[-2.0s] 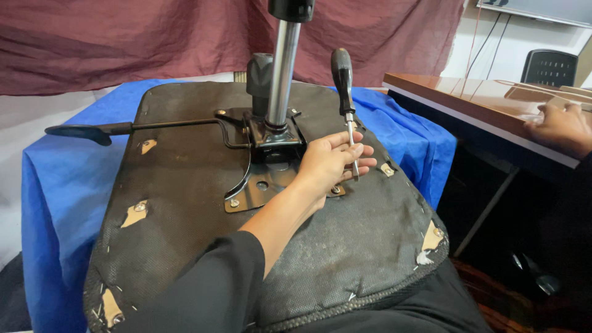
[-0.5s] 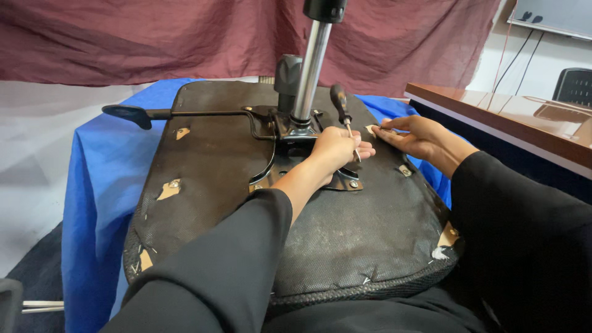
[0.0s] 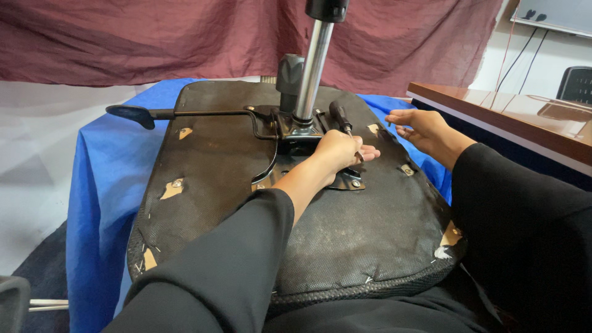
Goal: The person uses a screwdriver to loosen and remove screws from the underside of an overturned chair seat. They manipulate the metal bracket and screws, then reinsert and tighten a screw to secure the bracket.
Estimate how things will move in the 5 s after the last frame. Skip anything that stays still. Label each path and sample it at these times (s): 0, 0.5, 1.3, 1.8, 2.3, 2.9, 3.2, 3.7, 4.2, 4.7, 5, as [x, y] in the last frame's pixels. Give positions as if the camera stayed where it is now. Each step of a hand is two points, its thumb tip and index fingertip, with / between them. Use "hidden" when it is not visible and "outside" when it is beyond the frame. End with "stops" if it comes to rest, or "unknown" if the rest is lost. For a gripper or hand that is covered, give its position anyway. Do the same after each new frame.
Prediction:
small metal screw: [388, 124] [377, 128] stops
right hand: [396, 115]/[393, 114] [382, 126]/[380, 122] [383, 122]/[383, 118] [385, 124]/[382, 121] [385, 126]/[383, 122] [379, 122]/[383, 123] [379, 123]/[386, 123] [386, 122]/[381, 119] [383, 124]/[381, 122] [379, 126]/[382, 122] [378, 125]/[381, 122]

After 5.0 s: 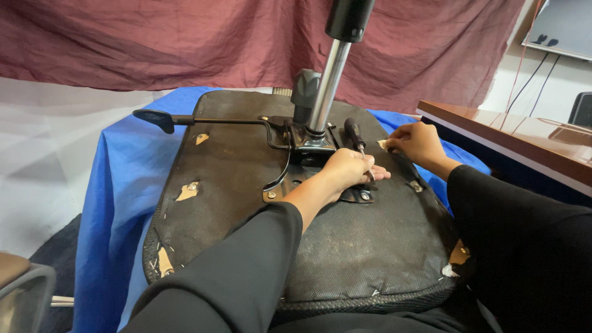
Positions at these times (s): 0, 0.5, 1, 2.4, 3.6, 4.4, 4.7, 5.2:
black-handled screwdriver: [360, 145] [360, 145] [360, 146] [373, 119] [418, 99] stops
left hand: [371, 157]/[379, 168] [371, 157]/[379, 168] [370, 157]/[379, 168] [380, 148]/[384, 145] [371, 167]/[368, 171] stops
right hand: [387, 142]/[390, 139] [390, 143]/[393, 136] [392, 140]/[392, 141] [401, 105]/[392, 101] [422, 81]/[444, 44] [424, 80]/[445, 39] [439, 68]/[440, 29] [446, 67]/[448, 32]

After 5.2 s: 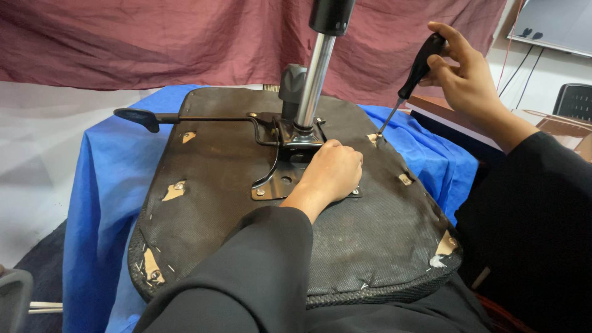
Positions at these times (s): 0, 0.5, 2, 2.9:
right hand: [432, 59]/[433, 24] [432, 59]/[432, 25] [435, 50]/[432, 26] [449, 56]/[446, 35]

